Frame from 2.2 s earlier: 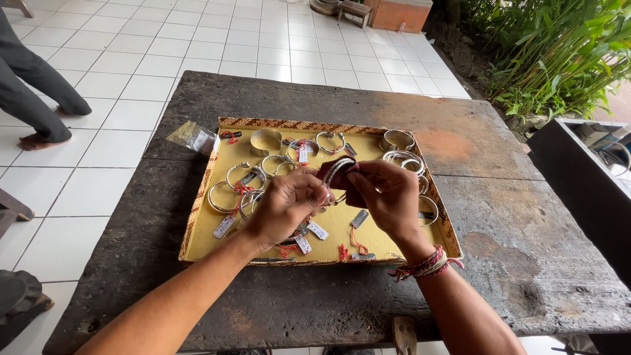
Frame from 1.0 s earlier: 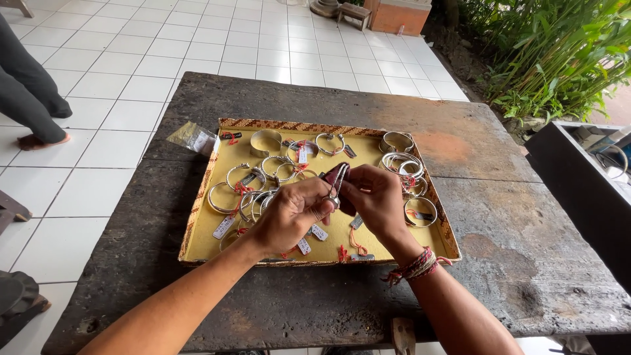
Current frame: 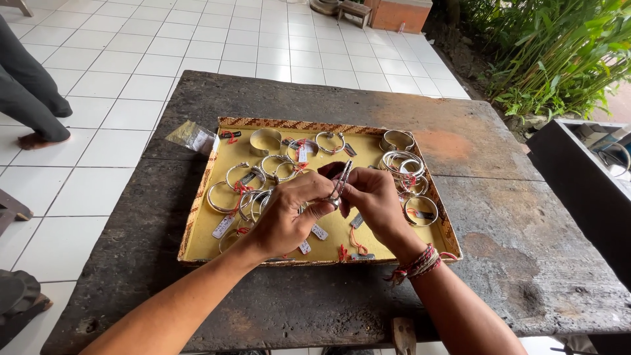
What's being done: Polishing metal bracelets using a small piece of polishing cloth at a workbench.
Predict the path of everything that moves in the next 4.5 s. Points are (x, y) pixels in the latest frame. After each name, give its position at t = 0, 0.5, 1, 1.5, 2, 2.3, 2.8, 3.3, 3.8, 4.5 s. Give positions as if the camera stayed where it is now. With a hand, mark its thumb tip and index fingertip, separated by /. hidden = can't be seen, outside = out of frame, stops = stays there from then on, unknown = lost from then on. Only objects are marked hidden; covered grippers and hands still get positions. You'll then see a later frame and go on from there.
silver double-band bracelet with round face: (340, 184) (334, 196) (339, 186) (337, 186) (331, 203) (341, 189) (337, 184) (335, 181) (338, 191) (331, 187)
small maroon polishing cloth: (336, 176) (344, 181) (337, 181) (347, 183) (331, 186) (342, 182) (336, 186) (343, 181) (350, 168) (359, 164)
left hand: (339, 198)/(341, 206) (333, 200)/(332, 216) (336, 200)/(334, 212) (334, 201)/(332, 216) (334, 201)/(338, 215) (337, 203)/(335, 214) (337, 199)/(338, 206) (328, 193)/(333, 200) (332, 191)/(335, 206) (325, 185)/(326, 200)
right hand: (334, 184)/(340, 194) (348, 178)/(349, 175) (332, 186)/(336, 191) (339, 178)/(345, 181) (340, 181)/(338, 189) (346, 180)/(346, 181) (331, 190)/(333, 198) (344, 175)/(349, 172) (360, 168)/(356, 167) (371, 150)/(366, 163)

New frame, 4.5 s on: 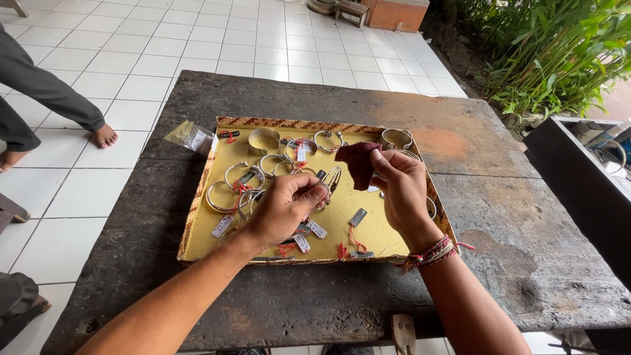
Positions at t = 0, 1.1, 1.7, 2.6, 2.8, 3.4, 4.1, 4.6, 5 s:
silver double-band bracelet with round face: (330, 185) (330, 203) (329, 203) (330, 191) (335, 186) (336, 190) (337, 190) (331, 195) (338, 187)
small maroon polishing cloth: (358, 163) (332, 179) (334, 175) (334, 172) (342, 169) (341, 172) (343, 173) (334, 177) (341, 172)
right hand: (370, 148)/(365, 162) (333, 183)/(332, 182) (336, 180)/(333, 185) (340, 176)/(338, 179) (346, 170)/(350, 173) (345, 169)/(345, 170) (347, 167)/(347, 174) (340, 179)/(334, 183) (349, 176)/(348, 178)

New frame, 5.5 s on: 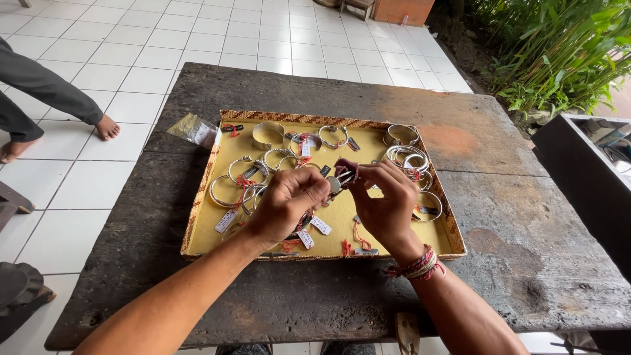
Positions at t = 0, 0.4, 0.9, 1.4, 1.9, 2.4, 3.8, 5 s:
silver double-band bracelet with round face: (337, 183) (338, 190) (343, 184) (333, 193) (333, 196) (333, 199) (326, 185) (320, 178)
small maroon polishing cloth: (346, 171) (344, 174) (343, 172) (333, 176) (330, 176) (342, 203) (331, 166) (332, 183)
left hand: (330, 181)/(330, 200) (335, 185)/(333, 208) (336, 190)/(337, 209) (333, 184)/(339, 209) (333, 182)/(336, 207) (334, 189)/(335, 213) (329, 181)/(335, 200) (332, 201)/(336, 208)
right hand: (350, 169)/(349, 177) (349, 171)/(345, 177) (347, 173)/(346, 175) (342, 182)/(331, 185) (337, 181)/(327, 180) (331, 212)/(337, 202) (331, 184)/(330, 173) (335, 196)/(335, 183)

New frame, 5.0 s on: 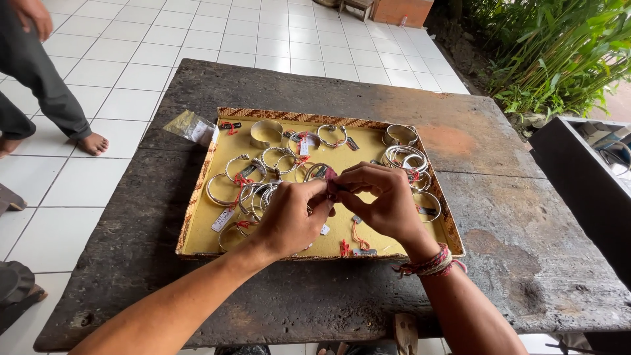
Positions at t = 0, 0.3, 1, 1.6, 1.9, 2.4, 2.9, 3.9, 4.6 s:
small maroon polishing cloth: (331, 182) (335, 184) (336, 189) (339, 177) (344, 171) (327, 170) (323, 182) (328, 184) (330, 184)
left hand: (330, 201)/(335, 208) (331, 202)/(336, 213) (333, 201)/(333, 214) (324, 195)/(331, 192) (326, 194)/(331, 197) (325, 193)/(325, 205) (326, 198)/(322, 210) (332, 204)/(332, 213) (333, 204)/(335, 212)
right hand: (334, 196)/(334, 182) (334, 195)/(337, 188) (340, 191)/(341, 193) (342, 174)/(341, 178) (347, 173)/(343, 168) (329, 186)/(326, 181) (329, 194)/(326, 187) (332, 197)/(332, 188) (332, 195)/(333, 185)

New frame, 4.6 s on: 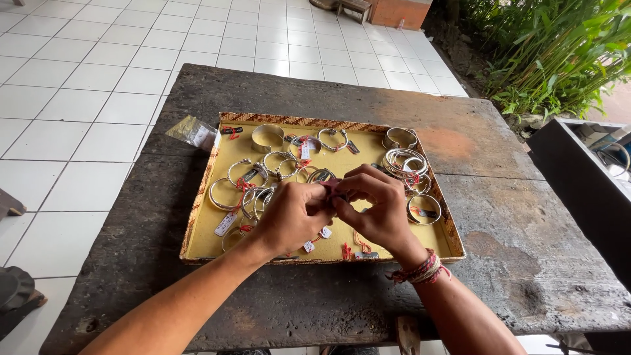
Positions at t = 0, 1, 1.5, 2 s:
small maroon polishing cloth: (332, 188) (337, 193) (339, 189) (369, 158)
left hand: (335, 208)/(337, 215) (342, 212)/(342, 217) (333, 209)/(345, 209) (320, 186)/(330, 201)
right hand: (334, 198)/(335, 189) (335, 204)/(334, 190) (347, 193)/(341, 186) (379, 156)/(378, 147)

